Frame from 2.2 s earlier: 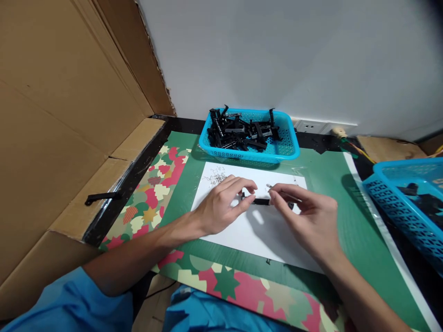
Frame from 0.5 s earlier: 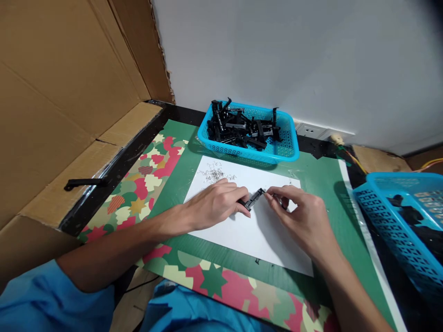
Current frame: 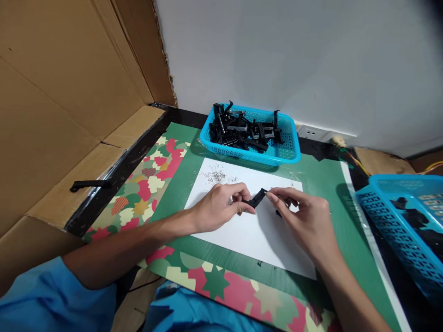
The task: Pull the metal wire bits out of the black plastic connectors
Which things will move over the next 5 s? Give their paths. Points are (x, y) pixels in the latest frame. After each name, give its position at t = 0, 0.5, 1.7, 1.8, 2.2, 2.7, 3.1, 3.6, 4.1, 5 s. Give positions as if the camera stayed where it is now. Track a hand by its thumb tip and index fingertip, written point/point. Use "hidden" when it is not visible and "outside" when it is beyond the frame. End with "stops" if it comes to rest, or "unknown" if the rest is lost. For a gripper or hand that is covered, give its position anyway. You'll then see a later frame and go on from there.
black plastic connector: (255, 199) (254, 198) (257, 202) (258, 202) (257, 202) (254, 201) (255, 201) (265, 205) (294, 231) (294, 231)
thin metal pick tool: hidden (282, 182) (286, 183) (283, 185) (276, 183) (274, 184) (273, 183) (296, 182) hidden hidden
left hand: (257, 208)/(246, 206) (256, 197)/(243, 201) (254, 206)/(240, 212) (254, 206)/(239, 213) (252, 206)/(238, 214) (249, 206)/(240, 215) (248, 203)/(239, 215) (260, 217)/(244, 215) (276, 200)/(263, 193) (244, 132)/(240, 132)
right hand: (271, 195)/(268, 196) (290, 185)/(281, 184) (280, 181)/(274, 194) (278, 181)/(273, 193) (274, 179)/(270, 191) (272, 180)/(269, 193) (269, 180)/(267, 195) (295, 177)/(283, 190) (330, 177)/(314, 186) (287, 191)/(275, 201)

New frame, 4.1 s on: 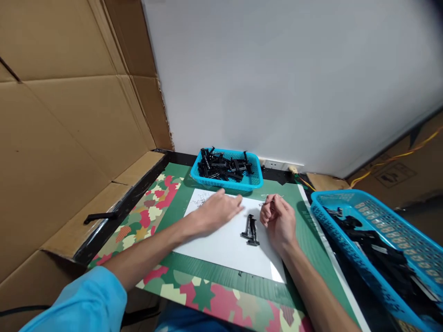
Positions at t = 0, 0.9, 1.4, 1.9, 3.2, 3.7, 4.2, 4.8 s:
black plastic connector: hidden hidden (228, 193) (236, 210) (233, 208) (237, 216) (242, 212) (239, 214)
left hand: (249, 216)/(241, 213) (225, 167)/(222, 168) (222, 201)/(223, 198) (230, 217)/(229, 213) (235, 219)/(233, 208) (235, 223)/(238, 214) (217, 202)/(219, 204) (222, 201)/(222, 203)
right hand: (277, 195)/(271, 203) (250, 207)/(247, 216) (255, 202)/(247, 209) (246, 209)/(246, 206) (244, 215)/(241, 211) (245, 211)/(247, 210) (249, 206)/(252, 206) (246, 208)/(247, 210)

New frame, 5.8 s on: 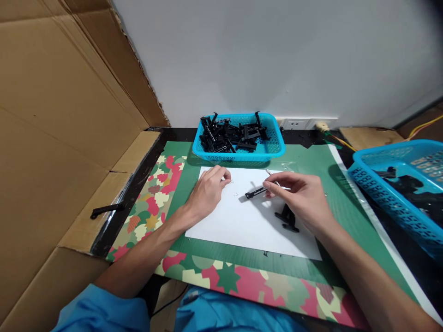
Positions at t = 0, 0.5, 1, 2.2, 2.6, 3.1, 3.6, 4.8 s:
black plastic connector: (256, 192) (257, 190) (259, 188) (248, 187) (245, 185) (243, 183) (253, 205) (252, 201)
thin metal pick tool: (269, 174) (272, 173) (276, 172) (274, 174) (258, 190) (267, 178) (266, 179) (262, 187)
left hand: (229, 180)/(230, 183) (246, 189)/(242, 190) (238, 181)/(233, 185) (248, 192)/(250, 192) (247, 190)/(243, 189) (247, 192)/(248, 187) (258, 219)/(262, 215) (257, 218)/(256, 220)
right hand: (265, 183)/(266, 184) (267, 181)/(269, 181) (269, 180)/(272, 180) (263, 189)/(262, 180) (257, 202)/(245, 196) (262, 192)/(258, 190) (263, 185)/(264, 190) (259, 193)/(261, 197)

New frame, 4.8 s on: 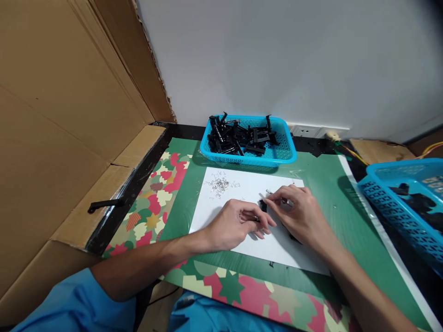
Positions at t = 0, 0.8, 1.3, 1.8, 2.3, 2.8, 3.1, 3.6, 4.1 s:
thin metal pick tool: (271, 194) (280, 183) (293, 185) (286, 187) (284, 190) (281, 189) (279, 188) (278, 190) hidden
left hand: (267, 227)/(265, 229) (261, 224)/(268, 227) (266, 217)/(274, 221) (258, 218)/(269, 236) (251, 223)/(261, 240) (245, 231)/(245, 241) (246, 229)/(242, 236) (244, 226)/(241, 233) (252, 232)/(264, 245)
right hand: (267, 200)/(269, 204) (280, 196)/(275, 191) (293, 206)/(287, 171) (281, 189)/(276, 196) (279, 191)/(276, 202) (276, 191)/(276, 203) (274, 191)/(275, 203) (272, 194)/(273, 205) (274, 199)/(265, 205)

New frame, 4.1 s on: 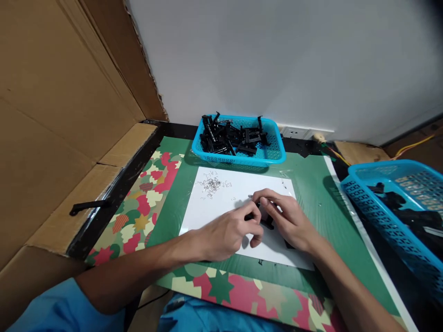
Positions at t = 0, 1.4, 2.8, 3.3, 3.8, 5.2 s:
black plastic connector: (255, 211) (267, 223) stops
black plastic connector: hidden hidden (252, 203) (251, 203) (245, 192) (220, 179)
left hand: (242, 231)/(253, 244) (227, 148)/(235, 150) (263, 214)/(259, 206) (261, 209)/(259, 206) (247, 189)/(251, 190) (216, 165)/(215, 170)
right hand: (263, 198)/(255, 204) (282, 189)/(272, 190) unknown

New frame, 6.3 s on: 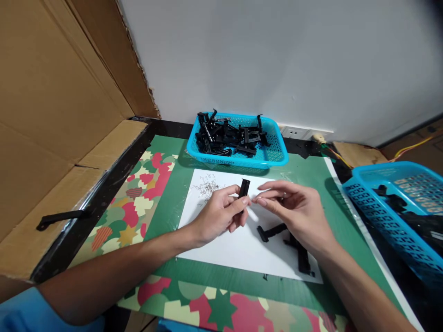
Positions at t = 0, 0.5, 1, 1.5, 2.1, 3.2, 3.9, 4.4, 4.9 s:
black plastic connector: (243, 192) (243, 197) (243, 203) (240, 200) (244, 205) (242, 205) (245, 202) (250, 205) (252, 209)
left hand: (254, 197)/(251, 205) (256, 202)/(250, 203) (255, 206)/(247, 213) (252, 201)/(247, 207) (254, 201)/(251, 211) (247, 195)/(251, 209) (247, 194)/(255, 203) (254, 212)/(255, 206) (252, 218)/(255, 209)
right hand: (260, 200)/(259, 192) (254, 203)/(256, 205) (252, 212)/(257, 212) (255, 202)/(257, 205) (260, 198)/(260, 201) (256, 197)/(255, 199) (263, 201)/(252, 193) (267, 202)/(259, 198) (269, 194)/(263, 198)

